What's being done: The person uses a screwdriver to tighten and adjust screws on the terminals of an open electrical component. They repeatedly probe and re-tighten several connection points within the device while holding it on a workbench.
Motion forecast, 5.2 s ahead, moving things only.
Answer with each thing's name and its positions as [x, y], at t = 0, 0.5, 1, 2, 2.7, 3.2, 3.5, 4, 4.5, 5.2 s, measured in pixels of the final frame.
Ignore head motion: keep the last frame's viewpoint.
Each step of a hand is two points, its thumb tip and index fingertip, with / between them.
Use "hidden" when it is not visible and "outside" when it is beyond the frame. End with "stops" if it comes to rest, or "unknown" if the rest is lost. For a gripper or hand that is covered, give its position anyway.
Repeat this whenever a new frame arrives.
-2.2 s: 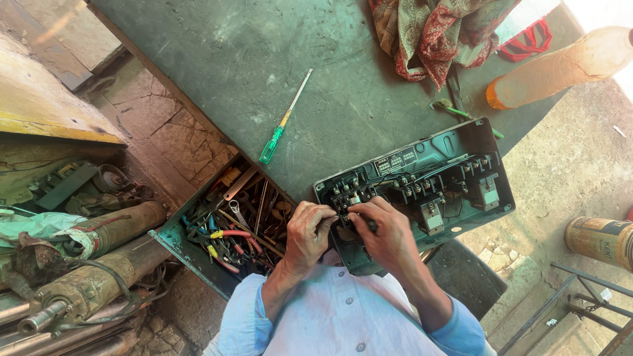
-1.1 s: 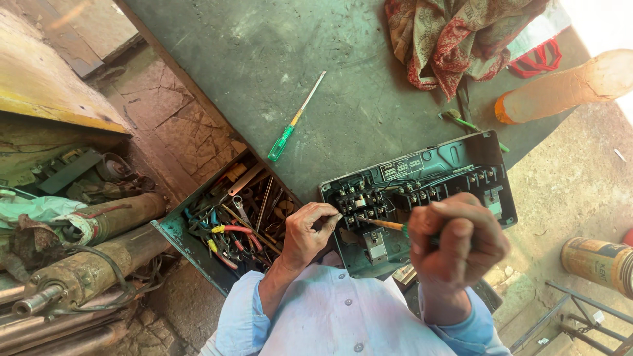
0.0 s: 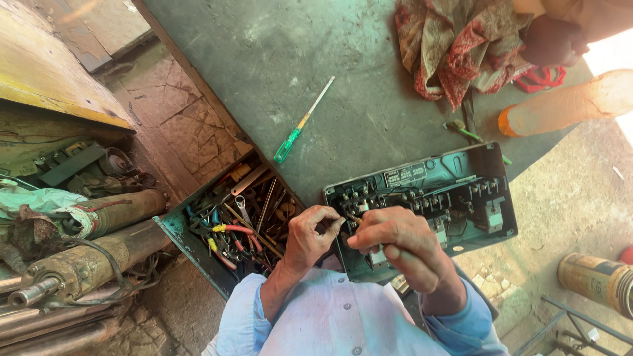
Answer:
large green-handled screwdriver with orange shaft sleeve: [364, 222] [376, 217] [367, 219] [360, 216] [364, 218] [367, 219] [357, 217] [367, 221] hidden hidden
right hand: [388, 253]/[358, 243] [382, 223]/[384, 190] [365, 236]/[365, 212] [393, 218]/[390, 239] [380, 261]/[389, 259] [407, 212]/[399, 237] [398, 256]/[406, 251] [420, 222]/[398, 245] [389, 239]/[396, 250] [384, 245]/[392, 247]

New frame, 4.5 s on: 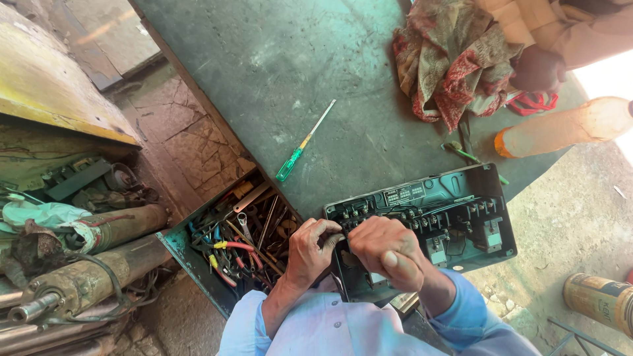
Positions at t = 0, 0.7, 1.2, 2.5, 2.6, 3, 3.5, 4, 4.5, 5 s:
large green-handled screwdriver with orange shaft sleeve: hidden hidden [364, 241] hidden hidden hidden hidden [350, 231] hidden hidden
right hand: [385, 256]/[392, 267] [380, 262]/[388, 264] [403, 242]/[383, 259] [381, 250]/[385, 264] [379, 254]/[381, 267] [384, 257]/[387, 266] [366, 265]/[380, 267] [388, 232]/[385, 257] [375, 261]/[389, 265] [363, 249]/[380, 260]

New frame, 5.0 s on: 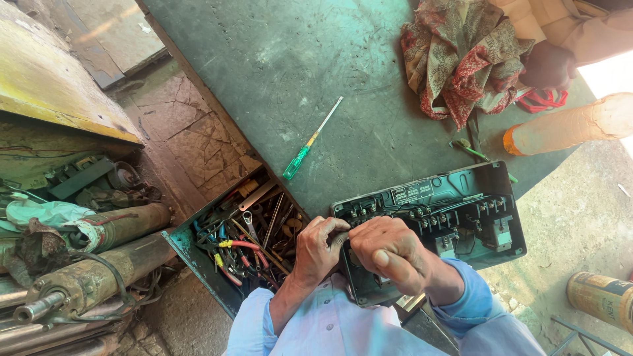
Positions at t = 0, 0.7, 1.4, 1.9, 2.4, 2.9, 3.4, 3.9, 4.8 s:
large green-handled screwdriver with orange shaft sleeve: hidden hidden [370, 233] [400, 238] [428, 243] [453, 247] [455, 228] [454, 225] [447, 222]
left hand: [346, 235]/[345, 226] [346, 233]/[346, 227] [348, 235]/[345, 229] [344, 233]/[344, 228] [347, 234]/[343, 227] [342, 222]/[343, 216] [359, 206]/[378, 205] [374, 209]/[369, 210] [368, 207]/[365, 209]
right hand: [377, 254]/[393, 264] [378, 261]/[394, 265] [424, 242]/[401, 263] [383, 259]/[394, 265] [395, 237]/[386, 259] [550, 247]/[497, 272] [542, 225]/[494, 252] [543, 220]/[493, 248] [531, 215]/[483, 243]

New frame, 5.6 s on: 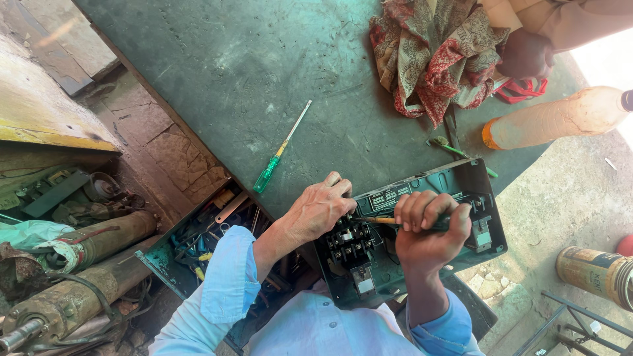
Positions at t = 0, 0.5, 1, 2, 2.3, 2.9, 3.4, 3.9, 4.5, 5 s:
large green-handled screwdriver with orange shaft sleeve: [398, 222] [386, 227] [378, 224] [402, 214] [403, 216] [408, 202] [412, 204] [410, 205] [413, 206] [416, 205]
right hand: [472, 206]/[431, 226] [434, 232]/[409, 223] [377, 222]/[384, 201] [414, 213]/[423, 198] [418, 213]/[427, 197] [429, 197]/[432, 190] [438, 192]/[442, 182] [438, 194]/[439, 186] [441, 197]/[444, 188] [444, 197]/[447, 190]

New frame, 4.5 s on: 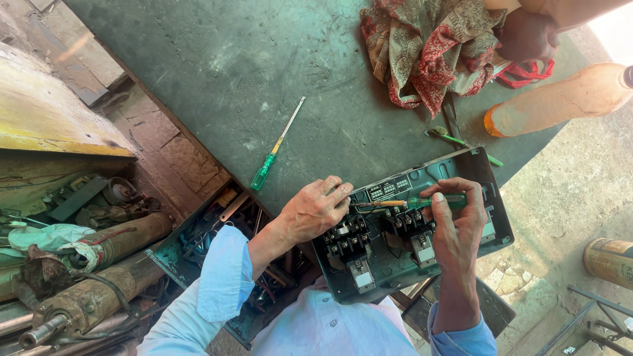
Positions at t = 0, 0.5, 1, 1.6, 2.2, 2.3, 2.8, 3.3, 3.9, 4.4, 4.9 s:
large green-handled screwdriver with orange shaft sleeve: [409, 204] [412, 202] [410, 205] [408, 208] [431, 209] [449, 221] [403, 258] [401, 256] [398, 254] [399, 254] [461, 227]
right hand: [439, 193]/[441, 184] [441, 193]/[444, 186] [441, 196]/[444, 186] [436, 198]/[440, 189] [471, 188]/[485, 177] [497, 180]/[505, 172] [358, 226]/[349, 210] [355, 227]/[344, 215] [355, 222]/[345, 215] [353, 220]/[344, 214] [591, 243]/[521, 222]

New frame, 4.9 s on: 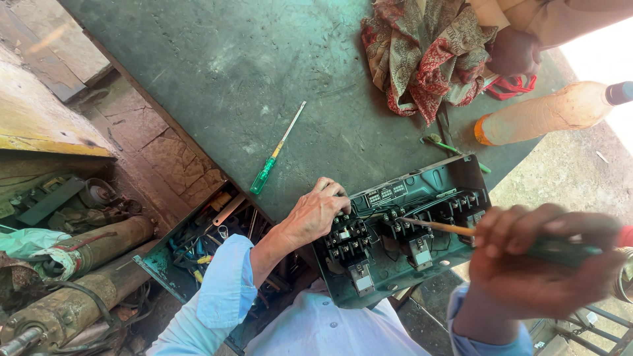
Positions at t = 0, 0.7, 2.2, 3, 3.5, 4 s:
large green-handled screwdriver with orange shaft sleeve: [477, 233] [388, 224] [380, 224] [376, 225] stops
right hand: [601, 250]/[536, 230] [441, 234]/[418, 217] [377, 228]/[390, 194] [372, 228]/[388, 190] [376, 233]/[381, 201] [379, 242]/[375, 217]

